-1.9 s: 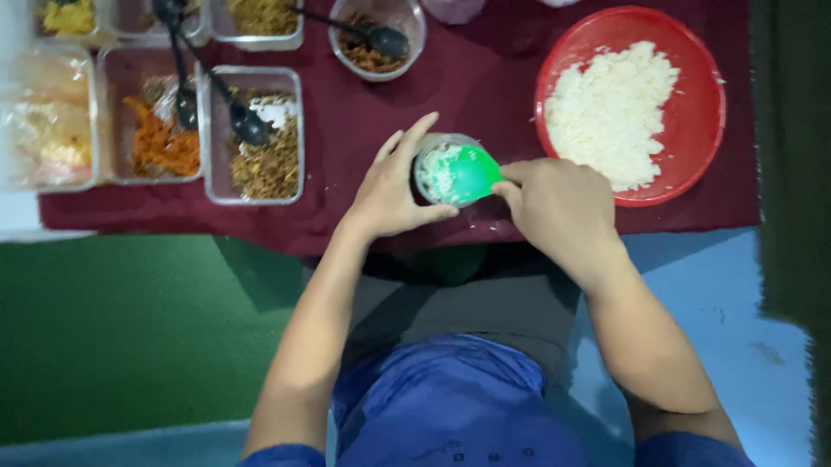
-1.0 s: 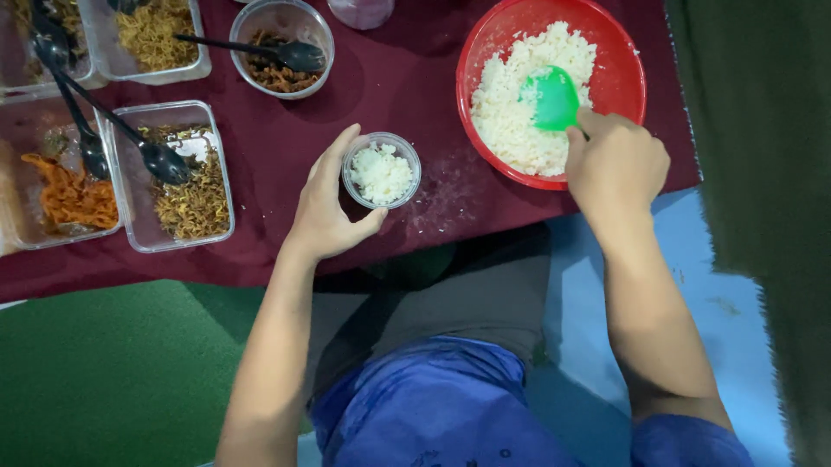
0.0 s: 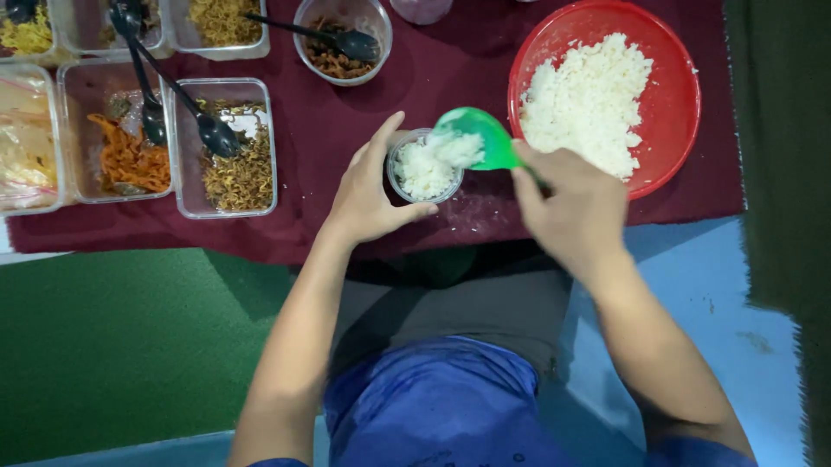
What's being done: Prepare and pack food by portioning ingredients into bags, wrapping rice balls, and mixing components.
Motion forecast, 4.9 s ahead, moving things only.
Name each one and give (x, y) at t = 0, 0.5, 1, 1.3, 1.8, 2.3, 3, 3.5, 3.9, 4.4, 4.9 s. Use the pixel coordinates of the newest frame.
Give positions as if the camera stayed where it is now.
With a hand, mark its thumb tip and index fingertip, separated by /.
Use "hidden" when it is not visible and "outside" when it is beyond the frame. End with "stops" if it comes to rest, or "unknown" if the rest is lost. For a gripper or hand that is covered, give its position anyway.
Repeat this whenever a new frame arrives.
green plastic rice paddle: (491, 147) (467, 146) (496, 174) (465, 165) (453, 175) (456, 174) (457, 186) (459, 190) (466, 190) (455, 177) (452, 174)
left hand: (435, 212)/(400, 109) (428, 217)/(392, 108) (432, 222)/(393, 109) (432, 218)/(390, 107) (431, 220)/(392, 109) (430, 219)/(401, 109) (429, 216)/(405, 111) (434, 215)/(405, 116) (449, 226)/(411, 119) (441, 217)/(403, 120) (436, 221)/(404, 120)
right hand: (522, 167)/(514, 150) (499, 169)/(490, 168) (515, 194)/(521, 186) (488, 179)/(493, 188) (471, 188)/(492, 204) (483, 194)/(482, 199) (483, 200)/(479, 197) (488, 203)/(487, 201) (491, 206)/(491, 201) (483, 191)/(481, 193) (481, 191)/(479, 191)

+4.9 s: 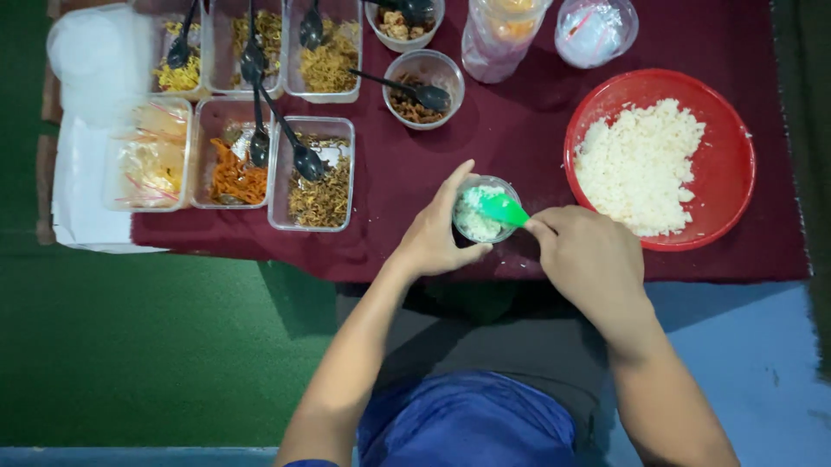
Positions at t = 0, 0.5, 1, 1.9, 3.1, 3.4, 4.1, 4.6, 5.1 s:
green plastic rice paddle: (508, 211) (506, 218) (504, 215) (500, 217) (496, 224) (499, 226) (504, 226) (501, 221) (499, 216)
right hand: (534, 229)/(531, 230) (534, 232)/(530, 237) (527, 232)/(523, 233) (523, 233)/(521, 240) (516, 243)/(521, 249) (518, 243)/(524, 245) (523, 240)/(528, 243) (521, 233)/(526, 235) (518, 231)/(523, 227)

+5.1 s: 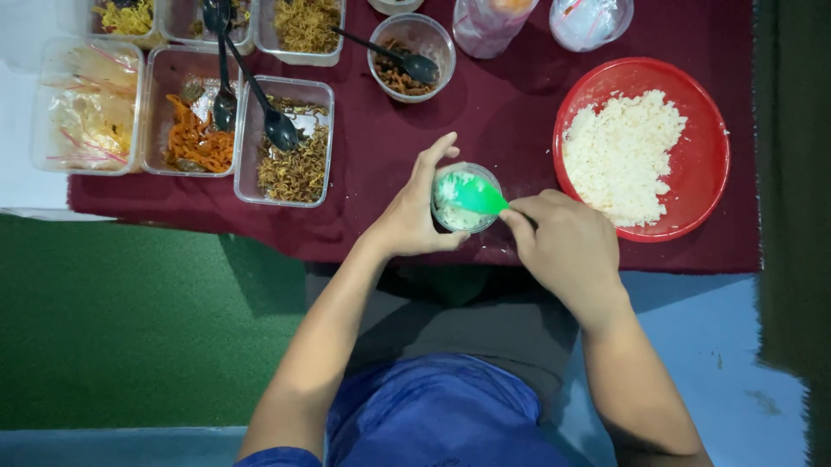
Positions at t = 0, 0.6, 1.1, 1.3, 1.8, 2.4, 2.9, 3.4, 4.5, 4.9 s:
left hand: (464, 239)/(452, 134) (465, 236)/(451, 133) (465, 235)/(454, 133) (471, 240)/(458, 140) (471, 240)/(460, 141) (466, 244)/(462, 144) (466, 250)/(470, 151) (466, 249)/(471, 150) (475, 245)/(472, 145) (477, 243)/(467, 143)
right hand: (506, 213)/(510, 210) (501, 215)/(501, 208) (510, 217)/(510, 217) (512, 219)/(510, 220) (512, 217)/(513, 219) (508, 220)/(509, 216) (515, 221)/(517, 222) (513, 222)/(511, 225) (526, 227)/(517, 223) (523, 225)/(519, 223)

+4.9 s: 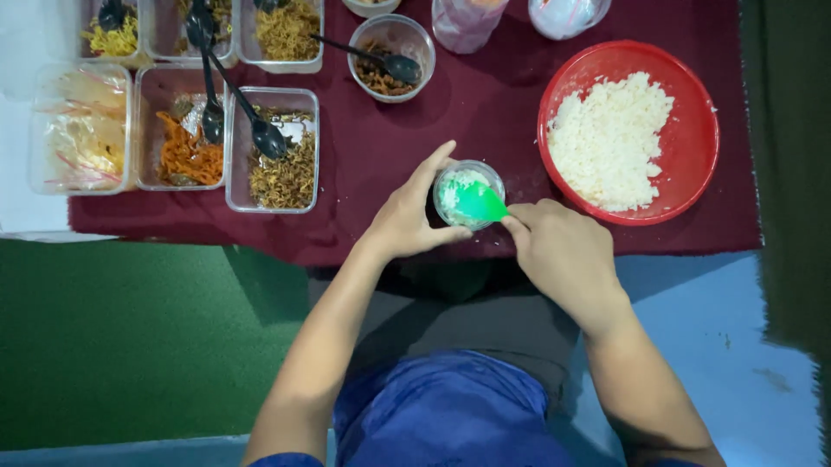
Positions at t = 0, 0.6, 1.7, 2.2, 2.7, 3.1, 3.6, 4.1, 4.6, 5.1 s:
green plastic rice paddle: (486, 204) (488, 206) (489, 206) (496, 212) (502, 214) (497, 210) (502, 197) (499, 198) (493, 213) (494, 205)
left hand: (467, 239)/(450, 141) (466, 241)/(452, 140) (466, 246)/(460, 148) (463, 244)/(461, 151) (465, 237)/(458, 150) (464, 236)/(455, 151) (471, 244)/(457, 156) (479, 247)/(458, 156) (475, 248)/(459, 163) (471, 249)/(462, 170)
right hand: (511, 218)/(508, 217) (513, 216)/(510, 219) (518, 215)/(514, 217) (521, 227)/(519, 226) (529, 225)/(526, 228) (524, 224)/(521, 226) (528, 215)/(524, 214) (525, 215)/(523, 212) (515, 225)/(518, 233) (520, 217)/(516, 221)

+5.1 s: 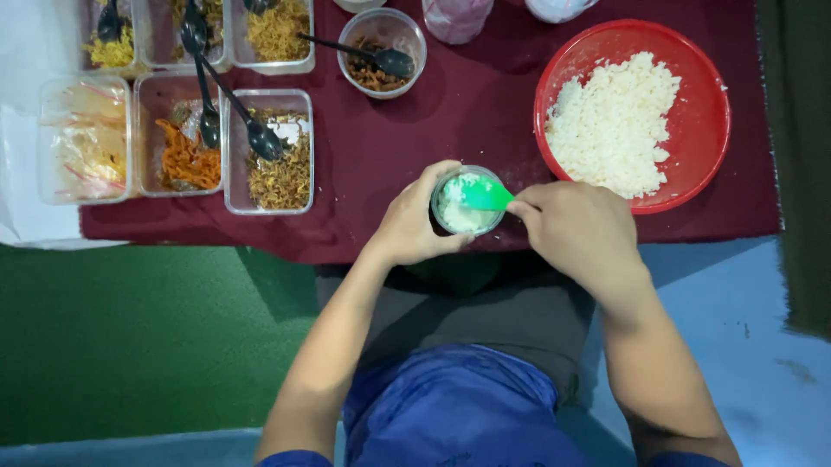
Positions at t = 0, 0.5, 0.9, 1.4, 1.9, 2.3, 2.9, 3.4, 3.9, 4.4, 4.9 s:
green plastic rice paddle: (492, 196) (488, 210) (492, 206) (482, 213) (486, 203) (485, 209) (483, 211) (543, 173) (714, 88) (660, 96) (654, 102)
left hand: (470, 242)/(459, 160) (468, 245)/(461, 163) (468, 245)/(462, 163) (472, 237)/(453, 146) (463, 246)/(446, 143) (463, 246)/(451, 144) (467, 245)/(453, 145) (465, 243)/(452, 145) (464, 243)/(457, 148) stops
right hand: (519, 207)/(516, 212) (517, 216)/(512, 219) (518, 215)/(513, 216) (505, 223)/(504, 222) (512, 211)/(511, 212) (509, 212)/(507, 215) (500, 227)/(503, 227) (573, 201)/(568, 186) (724, 133)/(737, 104) (665, 149)/(670, 123) (650, 157)/(653, 135)

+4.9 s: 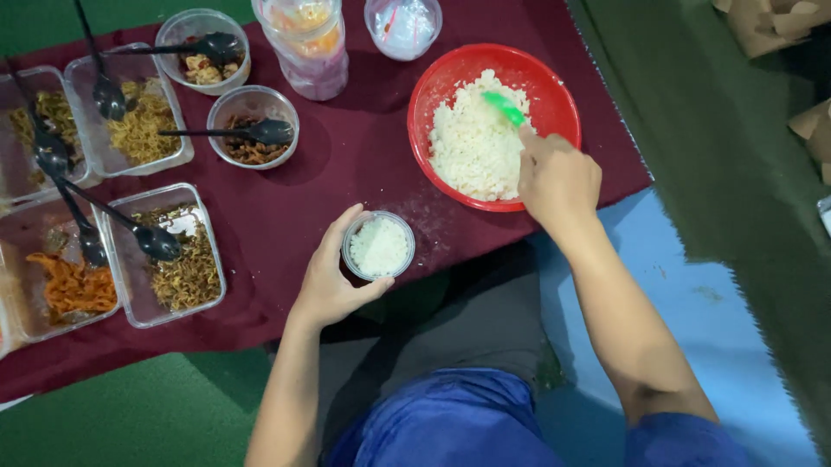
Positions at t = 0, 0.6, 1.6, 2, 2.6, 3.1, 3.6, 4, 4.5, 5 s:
green plastic rice paddle: (510, 112) (484, 115) (472, 153) (475, 164) (399, 231) (399, 234) (399, 242) (400, 241) (396, 245) (397, 249)
left hand: (391, 282)/(358, 204) (389, 283)/(360, 206) (391, 284)/(362, 207) (392, 285)/(344, 198) (394, 287)/(333, 197) (393, 287)/(335, 197) (391, 286)/(337, 197) (392, 287)/(337, 197) (393, 288)/(341, 198) (392, 290)/(347, 199)
right hand: (524, 157)/(520, 138) (511, 156)/(502, 143) (500, 167)/(490, 158) (509, 183)/(500, 169) (440, 249)/(429, 245) (435, 250)/(421, 242) (422, 252)/(430, 252) (421, 250)/(427, 251) stops

